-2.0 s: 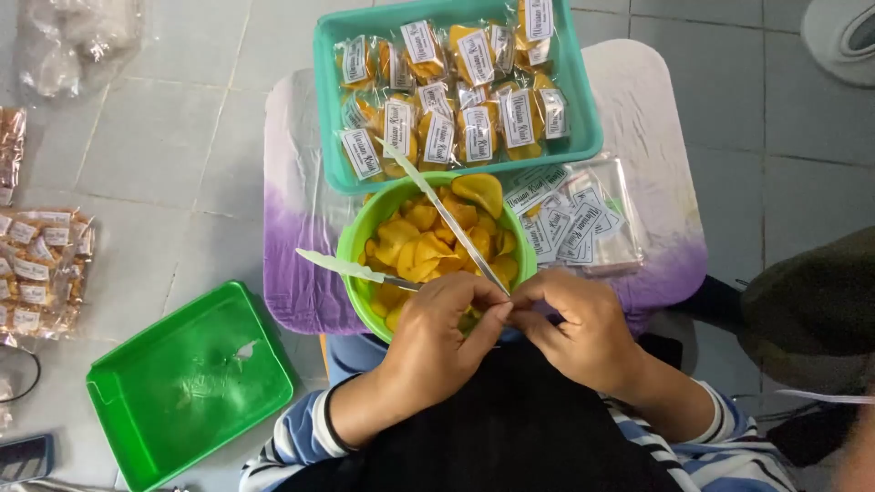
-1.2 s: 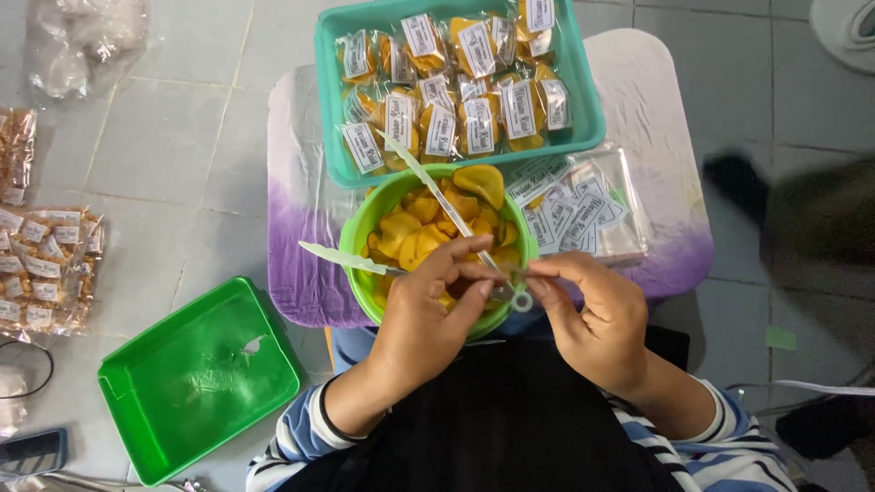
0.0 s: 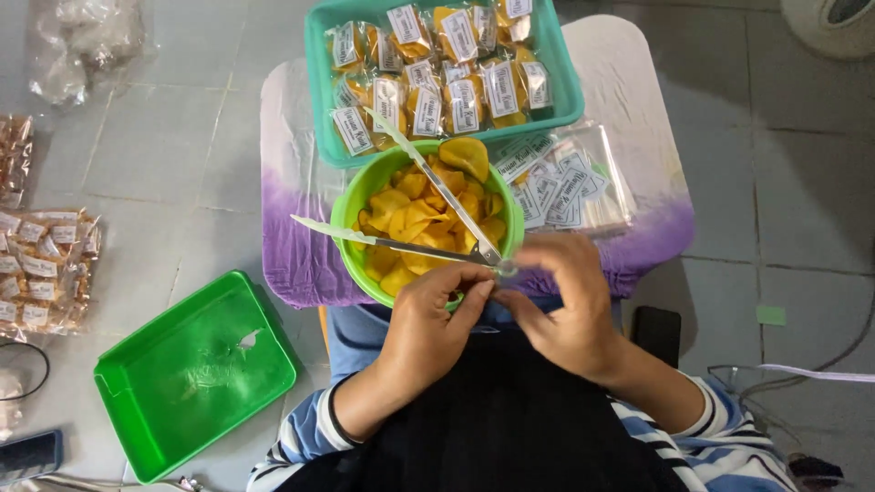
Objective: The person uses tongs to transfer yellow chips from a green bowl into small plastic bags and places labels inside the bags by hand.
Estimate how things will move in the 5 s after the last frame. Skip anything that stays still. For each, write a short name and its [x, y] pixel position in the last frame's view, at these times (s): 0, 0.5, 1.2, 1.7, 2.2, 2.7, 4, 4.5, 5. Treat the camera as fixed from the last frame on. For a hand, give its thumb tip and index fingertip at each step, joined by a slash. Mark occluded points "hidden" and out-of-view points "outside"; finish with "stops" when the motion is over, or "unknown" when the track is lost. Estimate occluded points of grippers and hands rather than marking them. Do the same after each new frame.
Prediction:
small clear plastic bag: [494, 284] [491, 301] [481, 309] [472, 298] [474, 301] [474, 309] [440, 333] [418, 332] [344, 310]
left hand: [492, 283]/[493, 272] [479, 278]/[495, 261] [472, 293]/[474, 264] [464, 278]/[465, 254] [457, 291]/[464, 277] [459, 306]/[466, 298] [438, 331]/[432, 271] [418, 335]/[408, 269] [365, 310]/[328, 258]
right hand: [490, 282]/[512, 255] [502, 287]/[492, 267] [495, 289]/[484, 285] [469, 297]/[468, 277] [483, 299]/[482, 281] [477, 312]/[471, 312] [574, 432]/[562, 408] [457, 393]/[505, 409] [436, 280]/[450, 206]

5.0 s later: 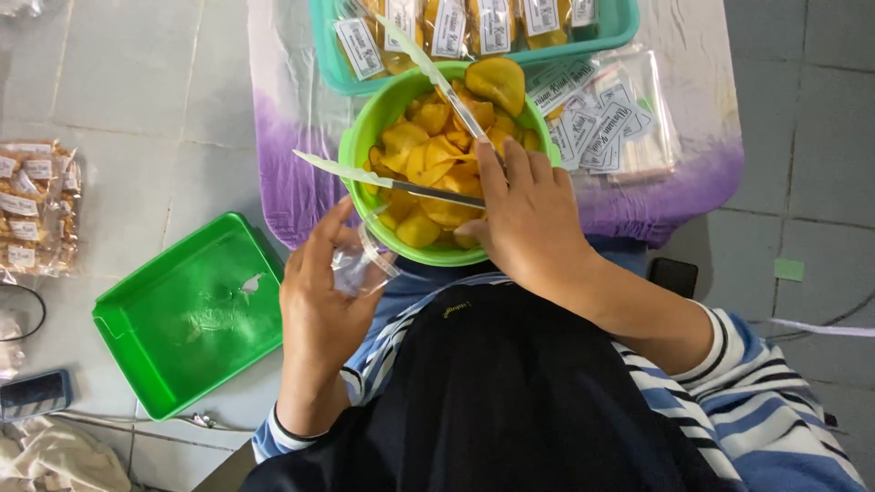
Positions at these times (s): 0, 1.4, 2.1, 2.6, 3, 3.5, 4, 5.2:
metal tongs with mint-green tips: [458, 109] [616, 167] [633, 172] [644, 165] [712, 200] [696, 216] [700, 213] [648, 228]
small clear plastic bag: [364, 260] [369, 246] [375, 228] [379, 220] [406, 234] [434, 271] [443, 253] [456, 271]
small yellow chip: hidden hidden hidden [482, 140] [492, 215] [489, 253] [494, 243] [452, 275]
left hand: [387, 260]/[345, 201] [387, 250]/[355, 196] [400, 243]/[370, 178] [401, 244]/[389, 184] [415, 277]/[444, 227] [432, 312]/[487, 259] [451, 290]/[498, 242] [513, 285]/[537, 239]
right hand: [461, 227]/[483, 142] [657, 194]/[651, 152] [683, 204]/[676, 153] [706, 191]/[705, 151] [789, 215]/[772, 168] [804, 211]/[765, 172] [807, 212]/[770, 172] [725, 219]/[693, 182]

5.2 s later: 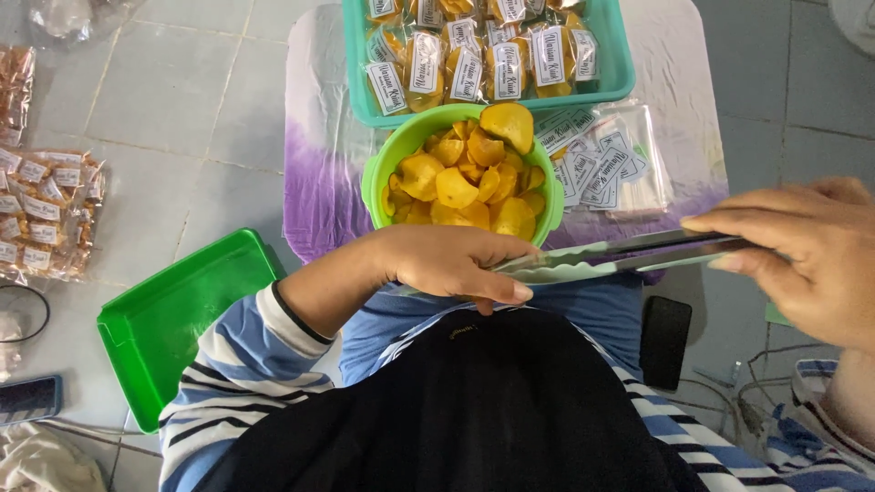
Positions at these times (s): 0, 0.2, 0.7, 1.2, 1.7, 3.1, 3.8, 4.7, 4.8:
metal tongs with mint-green tips: [649, 254] [627, 254] [632, 233] [633, 203] [610, 227] [675, 237] [648, 252] [643, 248] [637, 250]
small clear plastic bag: [472, 283] [464, 287] [458, 255] [451, 192] [405, 208] [394, 195] [456, 196] [470, 191] [468, 194]
small yellow chip: [465, 290] [457, 295] [453, 258] [455, 190] [380, 201] [347, 201] [405, 204] [426, 207] [425, 207]
large oval yellow chip: hidden hidden hidden hidden hidden [550, 165] [536, 178] [524, 174] [521, 179]
left hand: [527, 294]/[546, 259] [539, 282]/[565, 241] [518, 211]/[554, 239] [362, 186]/[425, 161] [351, 183]/[360, 168] [328, 209]/[321, 167] [407, 221]/[374, 174] [446, 221]/[401, 168] [446, 219]/[396, 168]
right hand: [719, 250]/[690, 215] [694, 257]/[662, 221] [690, 248]/[673, 212] [690, 221]/[694, 197] [686, 230]/[673, 220] [705, 278]/[701, 242] [677, 287]/[667, 255] stops

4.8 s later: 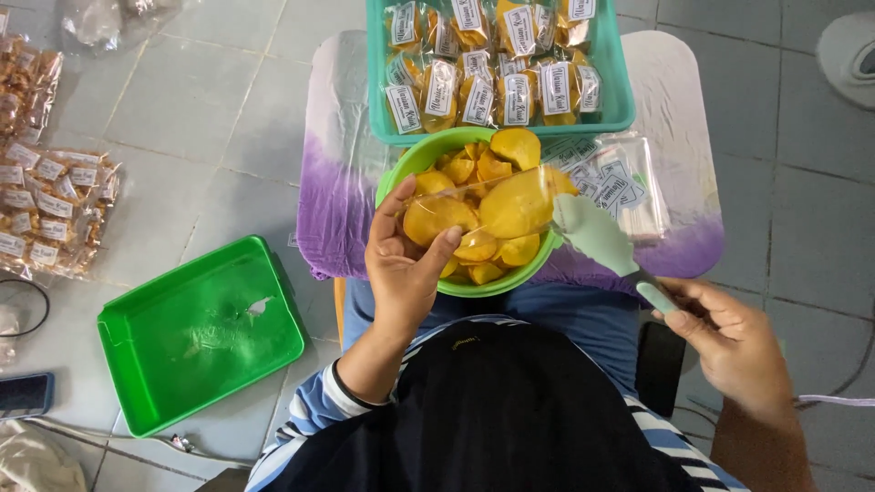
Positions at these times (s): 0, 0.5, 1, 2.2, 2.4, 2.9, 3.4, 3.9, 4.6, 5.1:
metal tongs with mint-green tips: [633, 273] [632, 271] [616, 278] [606, 301] [606, 298] [602, 298] [603, 286] [606, 285] [621, 274] [570, 207]
small clear plastic bag: [477, 210] [481, 210] [486, 217] [493, 265] [493, 265] [495, 271] [494, 247] [495, 236] [450, 209] [413, 174]
small yellow chip: [436, 221] [440, 224] [442, 224] hidden hidden hidden hidden hidden [399, 206] [384, 204]
large oval yellow chip: [525, 201] [532, 195] [513, 210] [482, 265] [482, 265] [483, 253] [484, 240] [485, 235] [441, 204] [411, 181]
left hand: [455, 233]/[411, 183] [461, 236]/[421, 189] [462, 237]/[429, 190] [490, 247]/[487, 248] [486, 252]/[485, 241] [504, 255]/[503, 261] [509, 243]/[489, 196] [448, 224]/[464, 205] [409, 212]/[406, 193] [403, 212]/[401, 207]
right hand: [667, 316]/[658, 280] [661, 317]/[649, 286] [649, 322]/[641, 285] [653, 330]/[646, 296] [652, 330]/[645, 295] [650, 327]/[645, 291] [640, 321]/[635, 289] [636, 321]/[631, 287] [656, 322]/[650, 279] [582, 254]/[613, 214]

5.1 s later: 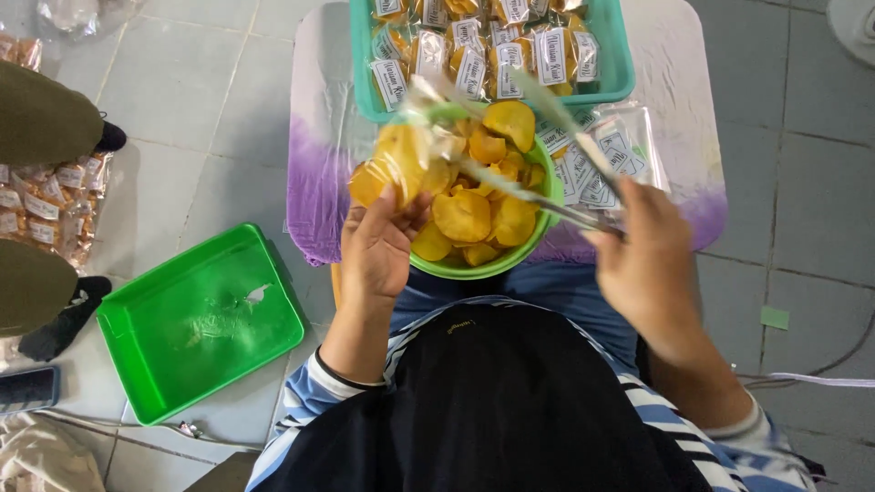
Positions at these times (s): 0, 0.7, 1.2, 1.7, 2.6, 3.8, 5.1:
metal tongs with mint-green tips: [567, 180] [652, 138] [477, 170] [482, 151] stops
small clear plastic bag: [402, 150] [399, 163] [394, 176] [474, 229] [530, 226] [534, 241] [540, 254]
small yellow chip: [373, 183] [363, 209] [362, 228] [407, 243] [486, 232] [487, 248] [506, 274]
large oval yellow chip: [401, 159] [390, 181] [379, 194] [460, 232] [528, 226] [519, 244] [543, 260]
left hand: [393, 192]/[391, 186] [378, 198]/[370, 179] [374, 215]/[350, 194] [446, 262]/[459, 249] [459, 238]/[462, 197] [500, 245]/[486, 214] [502, 259]/[504, 209]
right hand: [581, 229]/[613, 186] [644, 195]/[688, 153] [500, 219]/[516, 161] [536, 295]/[503, 196] [568, 218]/[570, 202] [534, 229]/[543, 220] [558, 218]/[575, 211]

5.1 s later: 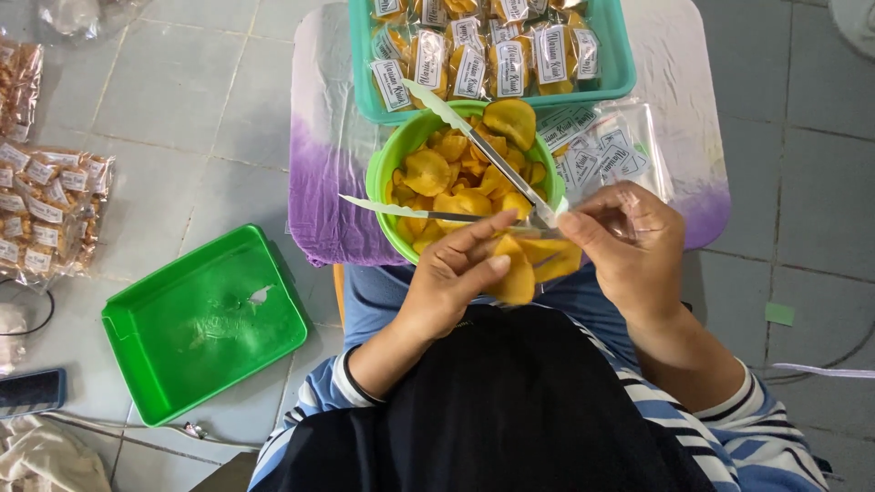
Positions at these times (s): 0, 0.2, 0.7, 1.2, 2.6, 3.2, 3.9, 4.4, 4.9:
metal tongs with mint-green tips: [485, 149] [485, 149] [485, 149] [485, 149] [650, 171] [632, 147] [657, 198] [626, 169] [590, 162]
small clear plastic bag: [544, 251] [536, 246] [530, 239] [437, 168] [325, 185] [371, 190] [381, 189] [366, 182] [379, 181]
small yellow chip: [510, 272] [498, 261] [490, 260] [410, 222] [332, 239] [366, 241] [376, 238] [369, 234] [379, 225]
large oval yellow chip: [547, 257] [533, 248] [520, 244] [434, 194] [331, 209] [374, 212] [384, 209] [371, 198] [381, 188]
round yellow chip: hidden hidden hidden hidden [491, 182] [486, 179] [487, 193] [457, 202] [449, 203]
left hand: [506, 256]/[507, 207] [496, 245]/[501, 206] [485, 244]/[483, 198] [427, 237]/[395, 187] [319, 238]/[300, 215] [356, 236]/[347, 212] [365, 234]/[356, 209] [357, 227]/[347, 207] [364, 221]/[356, 196]
right hand: [562, 214]/[579, 207] [549, 225]/[567, 196] [541, 233]/[561, 181] [553, 206]/[573, 156] [659, 205]/[666, 140] [613, 126]/[606, 135] [658, 217]/[655, 178] [640, 166]/[636, 145] [588, 144]/[584, 137]

